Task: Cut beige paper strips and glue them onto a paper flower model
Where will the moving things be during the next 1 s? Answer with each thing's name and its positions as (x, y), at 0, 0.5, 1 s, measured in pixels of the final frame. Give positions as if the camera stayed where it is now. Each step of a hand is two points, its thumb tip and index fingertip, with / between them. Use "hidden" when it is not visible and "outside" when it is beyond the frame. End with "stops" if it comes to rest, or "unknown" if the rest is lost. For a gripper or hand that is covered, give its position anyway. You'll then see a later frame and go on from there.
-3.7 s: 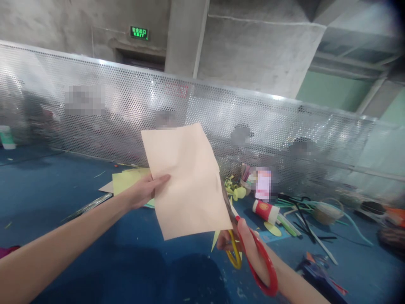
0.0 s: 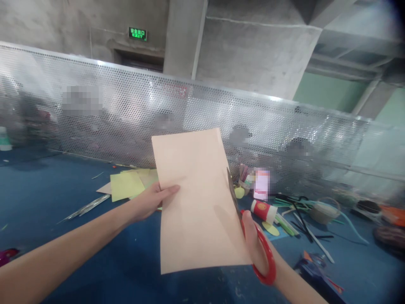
beige paper sheet: (197, 203) (196, 202) (197, 211)

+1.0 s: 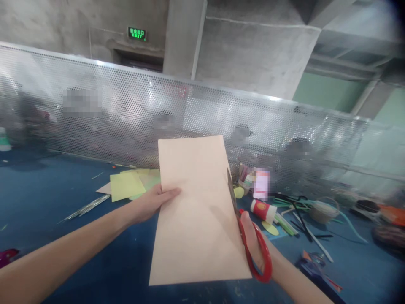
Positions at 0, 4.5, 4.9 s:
beige paper sheet: (197, 211) (215, 237) (217, 239)
left hand: (180, 191)/(186, 187) (195, 218)/(203, 214) (196, 220)/(204, 216)

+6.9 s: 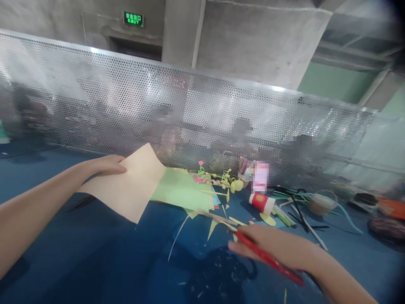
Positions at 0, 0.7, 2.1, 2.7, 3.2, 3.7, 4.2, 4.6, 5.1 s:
beige paper sheet: (144, 191) (125, 187) stops
red and yellow scissors: (246, 238) (208, 283) (198, 286) stops
beige paper strip: (185, 220) (201, 215) (266, 194) (250, 225) (235, 224) (235, 229) (239, 247) (238, 247) (237, 250)
yellow paper flower stem with round base: (221, 194) (221, 194) (231, 186) (232, 218) (219, 208) (204, 207) (205, 207) (203, 208) (203, 215)
right hand: (233, 242)/(246, 253) (233, 303)/(227, 281) (262, 192)/(259, 183) (226, 212)/(225, 215) (220, 209)/(216, 208) (221, 210)/(220, 204) (217, 217)/(216, 220) (218, 216)/(215, 214) (219, 217)/(218, 218)

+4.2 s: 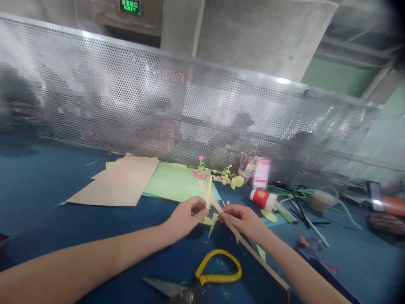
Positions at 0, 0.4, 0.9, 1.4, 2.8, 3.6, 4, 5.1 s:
beige paper strip: (249, 247) (247, 248) (247, 251) (255, 254) (258, 251) stops
yellow paper flower stem with round base: (208, 203) (206, 203) (207, 212) (209, 214) (212, 217) (213, 216) stops
left hand: (208, 211)/(206, 212) (207, 210)/(206, 207) (208, 207)/(209, 204) (214, 215)/(212, 208) (213, 218)/(217, 203) (213, 218)/(216, 201) (213, 217)/(216, 201) (216, 218)/(220, 203)
right hand: (221, 214)/(220, 217) (222, 213)/(219, 211) (223, 214)/(222, 215) (226, 218)/(223, 220) (221, 209)/(222, 210) (223, 206)/(223, 208) (222, 208)/(223, 209) (225, 221)/(224, 220)

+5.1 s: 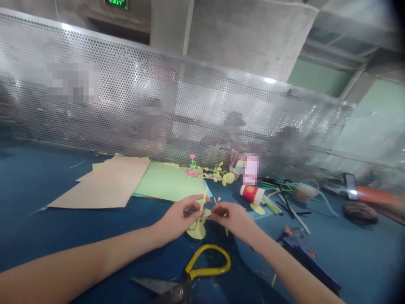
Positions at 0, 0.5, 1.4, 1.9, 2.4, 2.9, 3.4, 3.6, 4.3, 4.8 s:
beige paper strip: (244, 241) (262, 242) (262, 242) (258, 238) (210, 226) (208, 201) (207, 201) (207, 204) (234, 243) (234, 242)
yellow paper flower stem with round base: (201, 213) (200, 210) (197, 210) (195, 209) (196, 213) (192, 215) (197, 213) (197, 213) (190, 204) (190, 204)
blue hot glue gun: (293, 246) (293, 244) (280, 216) (223, 217) (216, 215) (221, 193) (221, 198) (221, 199) (220, 191) (220, 189)
left hand: (203, 213)/(207, 199) (202, 209)/(205, 197) (200, 207)/(204, 199) (200, 208)/(203, 208) (199, 209)/(203, 208) (198, 206)/(200, 208) (201, 207)/(202, 204) (202, 208)/(205, 202) (195, 200)/(198, 195) (194, 200)/(199, 196)
right hand: (213, 216)/(212, 215) (294, 239)/(307, 243) (279, 218)/(273, 222) (220, 228)/(216, 218) (213, 228)/(210, 217) (207, 202)/(213, 202) (207, 199)/(215, 202) (205, 201)/(212, 204) (219, 190)/(225, 214) (222, 186)/(228, 211)

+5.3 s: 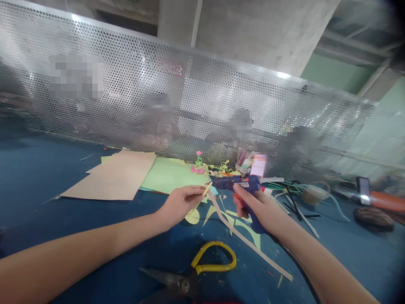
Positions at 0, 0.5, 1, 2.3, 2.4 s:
blue hot glue gun: (244, 187) (243, 188) (246, 188) (278, 224) (278, 227)
right hand: (234, 185)/(240, 210) (233, 187)/(240, 210) (236, 187)/(245, 213) (282, 236)/(276, 222) (282, 237)/(277, 222)

